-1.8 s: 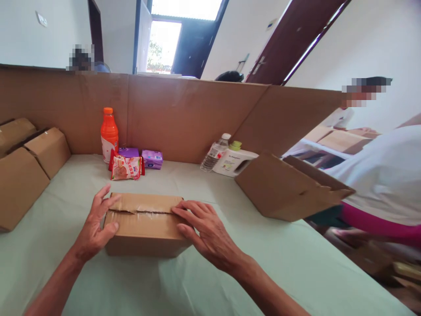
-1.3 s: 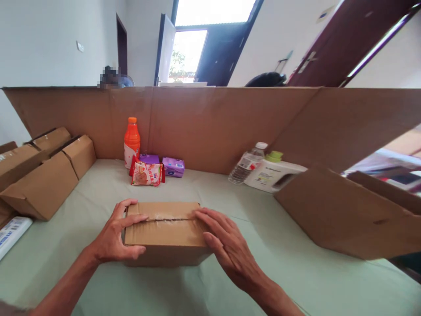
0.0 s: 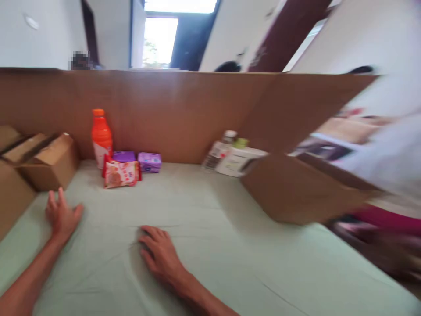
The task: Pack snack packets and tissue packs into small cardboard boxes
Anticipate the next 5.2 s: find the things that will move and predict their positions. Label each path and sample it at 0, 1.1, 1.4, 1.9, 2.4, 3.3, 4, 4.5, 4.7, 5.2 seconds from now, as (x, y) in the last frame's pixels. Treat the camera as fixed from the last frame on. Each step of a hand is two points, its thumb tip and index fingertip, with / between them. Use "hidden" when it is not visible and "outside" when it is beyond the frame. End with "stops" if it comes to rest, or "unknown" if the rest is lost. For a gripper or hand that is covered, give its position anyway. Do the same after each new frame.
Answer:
long cardboard box with torn flaps: (306, 189) (257, 193) (166, 250) (139, 252) (134, 236) (139, 239) (127, 271) (121, 283) (118, 275) (126, 264)
pink snack packet: (121, 175) (121, 175) (121, 175) (121, 175) (114, 180) (118, 206) stops
red snack packet: hidden hidden hidden hidden hidden (122, 178) (136, 219) (119, 242) (113, 246) (133, 275)
left hand: (78, 199)/(59, 185) (178, 304)/(172, 248) (117, 273)/(97, 215) (104, 288)/(91, 217) (91, 307)/(91, 226) (102, 265)/(101, 221) (94, 307)/(89, 220) outside/(92, 223) (97, 312)/(93, 223) (96, 307)/(90, 223)
right hand: (145, 253)/(138, 244) (270, 188)/(269, 189) (212, 256)/(204, 262) (190, 194)/(185, 193) (123, 175)/(118, 170) (127, 175)/(126, 176) (156, 240)/(171, 264) (144, 256)/(155, 277) (137, 247)/(142, 262) (147, 215)/(140, 218)

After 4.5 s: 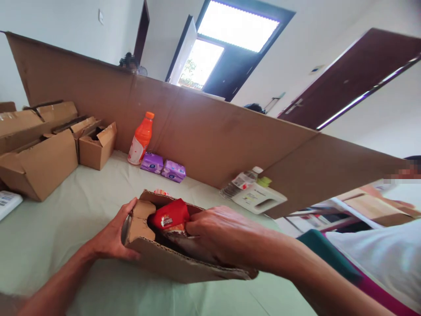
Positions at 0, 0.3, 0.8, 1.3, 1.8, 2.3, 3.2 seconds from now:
long cardboard box with torn flaps: (181, 244) (175, 241) (180, 237) (171, 249) (186, 256) (183, 255) (185, 261)
pink snack packet: (160, 193) (160, 193) (160, 193) (157, 205) (179, 216) (245, 246) (165, 260)
red snack packet: (171, 218) (153, 222) (169, 248) (169, 248) (169, 248) (169, 248) hidden
left hand: (141, 263)/(135, 199) (142, 263)/(136, 199) (143, 259)/(136, 198) (125, 258)/(126, 205) (130, 262)/(132, 204) (134, 265)/(137, 204) (135, 271)/(141, 208)
right hand: (192, 234)/(203, 250) (175, 228)/(177, 241) (206, 203)/(195, 204) (167, 217)/(166, 201) unknown

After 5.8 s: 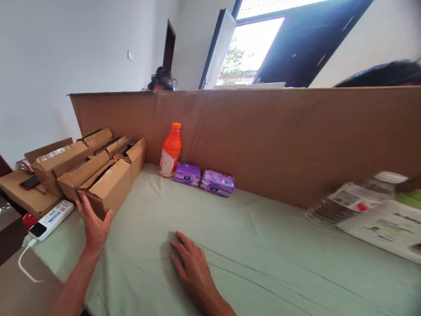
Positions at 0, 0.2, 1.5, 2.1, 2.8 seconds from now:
left hand: (111, 210)/(84, 196) (113, 220)/(91, 207) (125, 267)/(127, 250) stops
right hand: (174, 255)/(167, 245) (175, 255)/(168, 245) (153, 298)/(155, 269) (161, 294)/(158, 270) (161, 293)/(158, 270)

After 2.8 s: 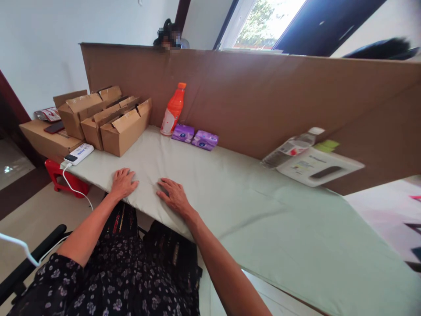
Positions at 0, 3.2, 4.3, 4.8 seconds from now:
right hand: (158, 192)/(157, 184) (116, 135)/(121, 137) (197, 128)/(199, 133) (122, 122)/(118, 128)

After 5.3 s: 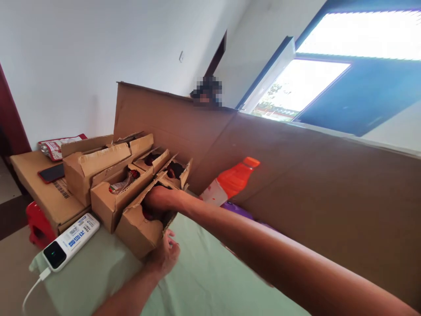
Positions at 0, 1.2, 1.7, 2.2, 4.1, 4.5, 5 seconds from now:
red snack packet: (154, 206) (154, 206) (309, 278) (280, 257) hidden hidden (266, 260)
red and cream snack packet: hidden hidden hidden hidden hidden (173, 159) (259, 181)
left hand: (175, 245)/(170, 225) (177, 234)/(171, 217) (178, 236)/(176, 224) (179, 240)/(182, 235) (173, 244)/(178, 234) (172, 244)/(178, 236) (172, 235)/(178, 231)
right hand: (152, 207)/(150, 209) (326, 264)/(309, 258) (304, 281)/(311, 273) (295, 270)/(296, 265) unknown

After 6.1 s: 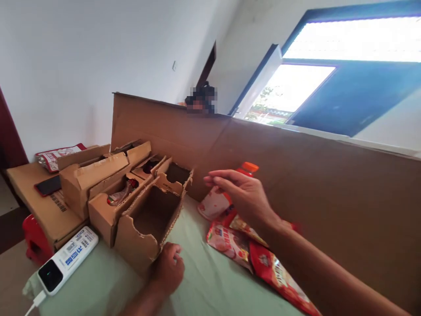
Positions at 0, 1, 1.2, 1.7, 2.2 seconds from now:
orange and white snack packet: (122, 192) (127, 198) (124, 193) (121, 172) (267, 212)
left hand: (177, 261)/(184, 254) (188, 259)/(186, 251) (187, 260)/(185, 252) (181, 261)/(184, 255) (178, 248)/(183, 244)
right hand: (212, 178)/(209, 176) (133, 189)/(130, 194) (131, 184)/(128, 189) (136, 153)/(132, 156) (327, 203)/(324, 209)

